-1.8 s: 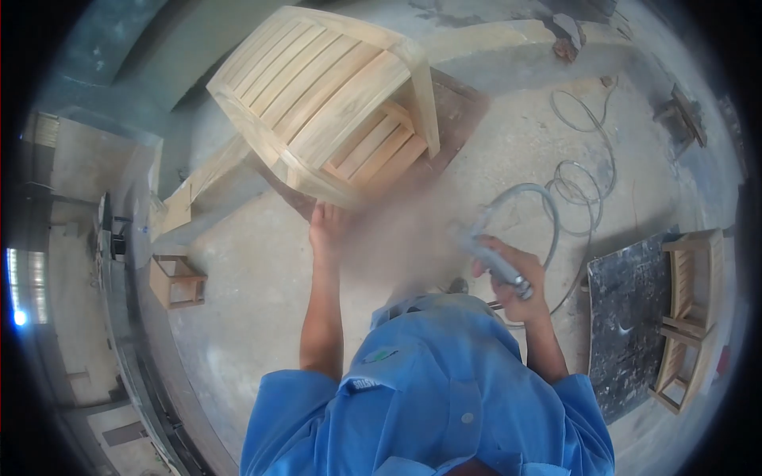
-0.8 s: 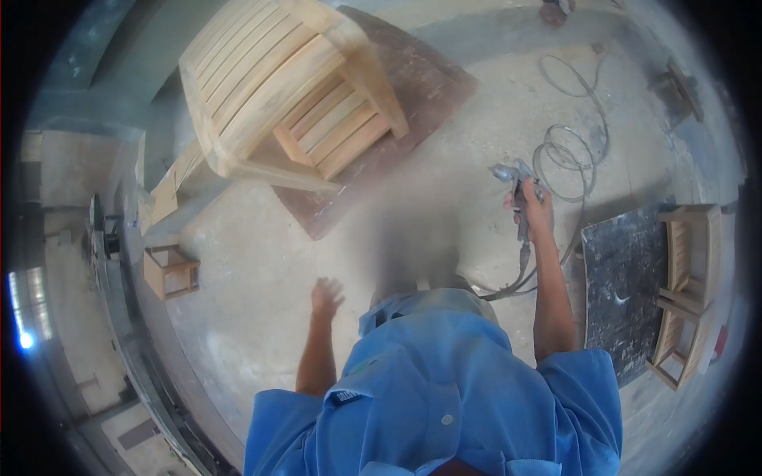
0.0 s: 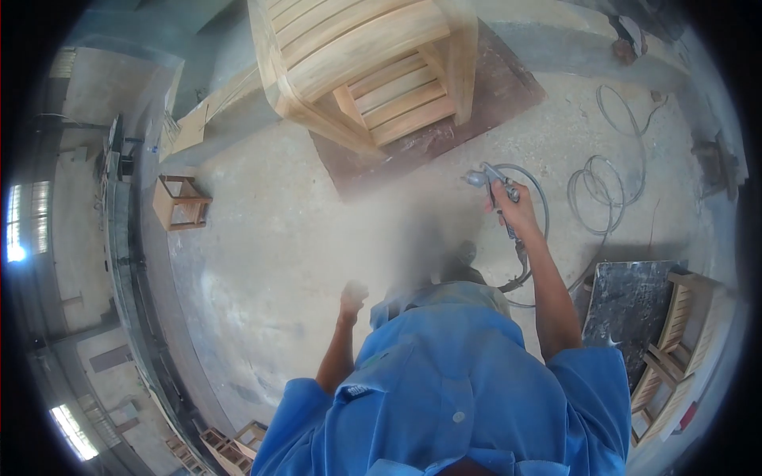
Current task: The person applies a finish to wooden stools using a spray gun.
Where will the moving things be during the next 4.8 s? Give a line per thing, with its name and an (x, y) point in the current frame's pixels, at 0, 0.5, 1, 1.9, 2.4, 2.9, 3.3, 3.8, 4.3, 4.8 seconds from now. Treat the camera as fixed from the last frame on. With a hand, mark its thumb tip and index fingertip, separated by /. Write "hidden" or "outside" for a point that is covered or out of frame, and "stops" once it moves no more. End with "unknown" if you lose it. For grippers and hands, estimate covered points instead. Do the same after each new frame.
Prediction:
slatted wooden stool: (367, 69) (367, 69) (361, 36) outside outside stops
metal spray gun with hose: (498, 188) (453, 219) (696, 177) (445, 42) (373, 57) (359, 39) (354, 35) (347, 41) (351, 36) (358, 30)
left hand: (357, 285)/(358, 280) (363, 276)/(363, 274) (357, 139)/(339, 126) (246, 11)/(247, 14) outside outside stops
right hand: (493, 184)/(487, 191) (437, 265)/(441, 183) (718, 270)/(679, 140) (425, 53)/(469, 36) (361, 73)/(381, 45) (340, 50)/(363, 30) (335, 44)/(358, 26) (335, 47)/(353, 32) (342, 39)/(355, 27) (351, 31)/(363, 23)

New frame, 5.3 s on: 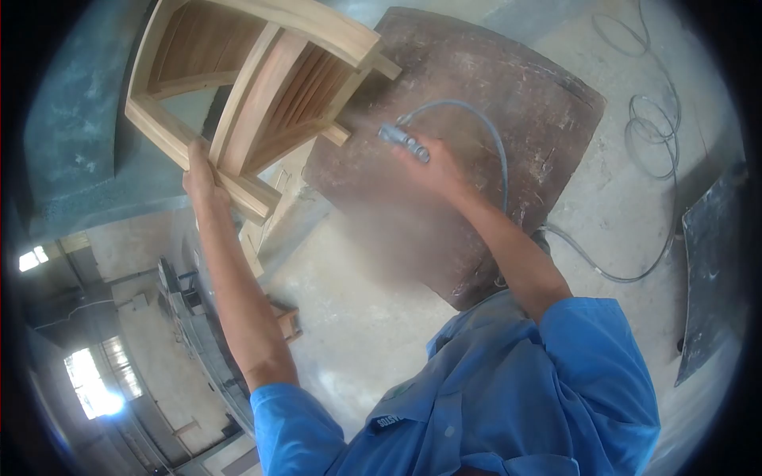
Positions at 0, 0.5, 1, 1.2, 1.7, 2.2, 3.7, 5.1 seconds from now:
slatted wooden stool: (248, 89) (255, 100) (250, 86) (245, 81) (264, 69) (280, 69) (219, 85) (405, 149)
metal spray gun with hose: (404, 142) (471, 109) (428, 118) (449, 14) outside outside (225, 231) hidden
left hand: (199, 139)/(203, 146) (198, 135)/(203, 144) (197, 135)/(203, 143) (196, 145)/(204, 150) (221, 160)/(226, 163) (236, 157)/(237, 159) (269, 197)/(255, 199) (443, 266)/(426, 255)
right hand: (396, 147)/(400, 125) (459, 107)/(462, 111) (421, 120)/(423, 120) (441, 21)/(449, 30) outside outside (314, 295)/(158, 171) unknown

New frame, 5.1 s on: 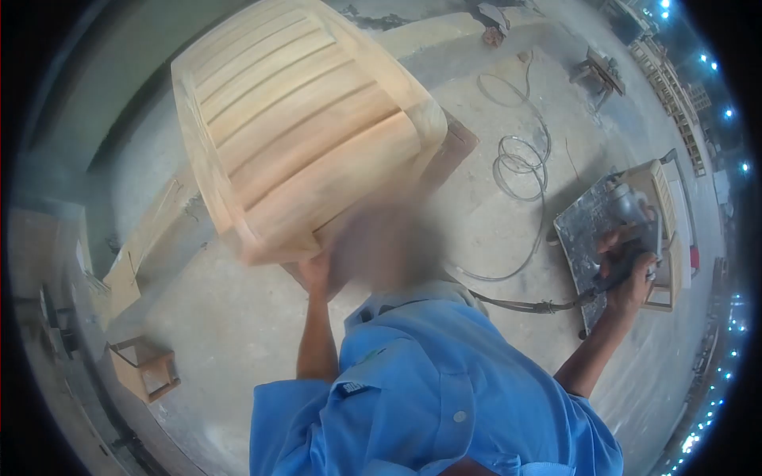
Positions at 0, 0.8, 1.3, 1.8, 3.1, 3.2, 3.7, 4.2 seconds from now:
slatted wooden stool: (307, 137) (264, 142) (277, 113) (276, 99) (264, 87) (263, 79) (252, 84) (252, 87)
metal spray gun with hose: (631, 232) (417, 123) (377, 102) (376, 89) (429, 18) (444, 3) (398, 61) (402, 152)
brown square turntable board: (369, 190) (352, 156) (382, 113) (367, 112) (376, 66) stops
left hand: (331, 246)/(314, 237) (311, 225)/(284, 215) (264, 190)/(251, 196) (244, 187)/(237, 192) (212, 148)/(206, 156) (209, 143)/(204, 151) (195, 137)/(190, 147) (187, 132)/(182, 146)
right hand: (653, 259)/(638, 208) (416, 140)/(402, 121) (373, 110)/(357, 103) (372, 95)/(356, 85) (428, 32)/(421, 8) (436, 13)/outside (386, 84)/(374, 40) (396, 164)/(386, 132)

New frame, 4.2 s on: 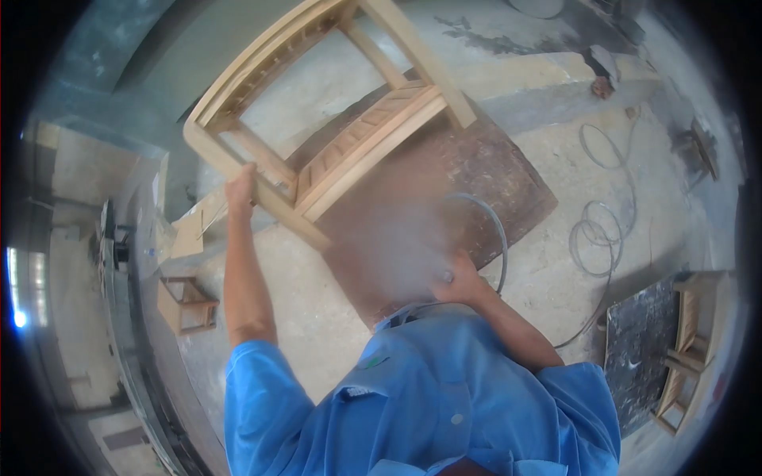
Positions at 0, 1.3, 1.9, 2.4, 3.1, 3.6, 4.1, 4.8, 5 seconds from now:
slatted wooden stool: (327, 119) (370, 151) (375, 141) stops
metal spray gun with hose: (431, 264) (458, 241) (427, 297) (508, 286) (486, 301) (342, 360) (385, 365) (482, 342) (508, 281)
brown square turntable board: (417, 196) (422, 220) (417, 203) stops
left hand: (253, 164)/(250, 170) (322, 249)/(312, 248) (429, 299)/(415, 283) (418, 409)/(421, 409) (392, 378)/(395, 377) (383, 363)/(384, 349) (428, 362)/(430, 356) (510, 335)/(510, 338) (531, 306)/(532, 307)
right hand: (421, 273)/(422, 238) (452, 263)/(437, 228) (440, 316)/(426, 284) (504, 304)/(507, 276) (478, 321)/(481, 290) (355, 401)/(336, 371) (517, 389)/(516, 396) (538, 377)/(537, 376) (633, 344)/(628, 335)

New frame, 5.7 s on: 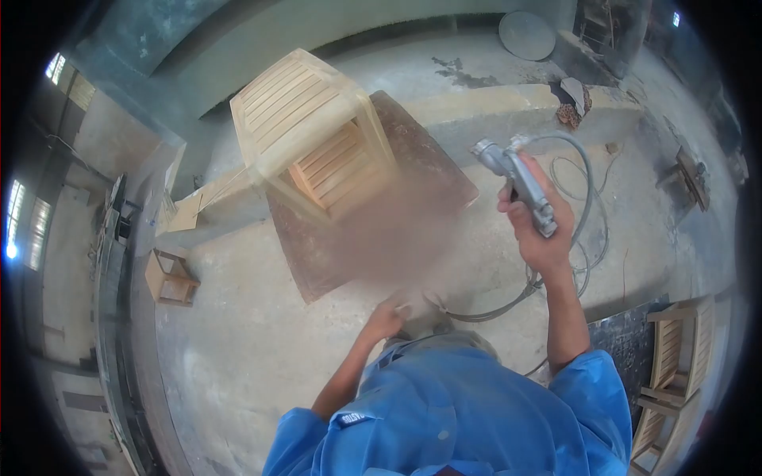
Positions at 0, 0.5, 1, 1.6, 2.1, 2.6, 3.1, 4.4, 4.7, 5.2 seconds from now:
slatted wooden stool: (312, 137) (312, 137) (312, 137) (312, 137) (312, 137) (314, 137) (286, 102) (272, 90) (279, 88) (278, 93)
metal spray gun with hose: (518, 181) (460, 206) (463, 167) (385, 246) (266, 170) (379, 134) (374, 106) (340, 110) (354, 119) (366, 17)
left hand: (406, 312)/(406, 290) (361, 392)/(355, 387) (348, 386)/(343, 382) (361, 401)/(355, 396) (304, 251)/(296, 239) (300, 199)/(295, 194) (231, 98)/(234, 108) (234, 84)/(228, 90) (232, 86)/(226, 91) (242, 86)/(237, 89)
right hand: (503, 203)/(516, 156) (456, 227)/(455, 193) (457, 193)/(456, 155) (390, 259)/(377, 235) (282, 213)/(266, 166) (353, 146)/(404, 121) (373, 131)/(389, 104) (339, 123)/(345, 110) (353, 126)/(362, 116) (363, 26)/(367, 21)

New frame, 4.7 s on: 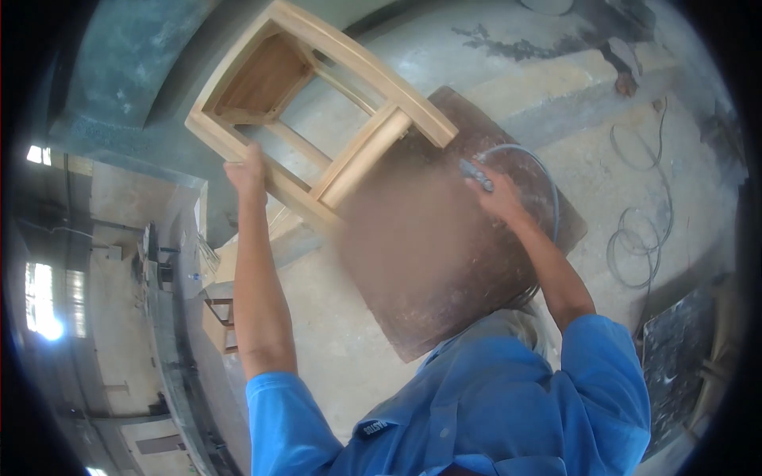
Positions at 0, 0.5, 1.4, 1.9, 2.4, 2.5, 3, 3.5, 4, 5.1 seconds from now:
slatted wooden stool: (316, 119) (323, 129) (355, 169) (356, 198) (357, 239) (359, 243) (382, 221) (460, 361) (369, 445) outside
metal spray gun with hose: (476, 175) (472, 6) (547, 52) hidden outside hidden hidden hidden hidden hidden
left hand: (253, 145)/(245, 152) (274, 147)/(265, 152) (330, 236)/(310, 240) (388, 306)/(362, 304) (295, 337)/(305, 338) (296, 335)/(311, 338) (340, 414)/(348, 405) outside outside outside
right hand: (469, 180)/(474, 160) (467, 20)/(460, 9) (533, 61)/(527, 43) unknown

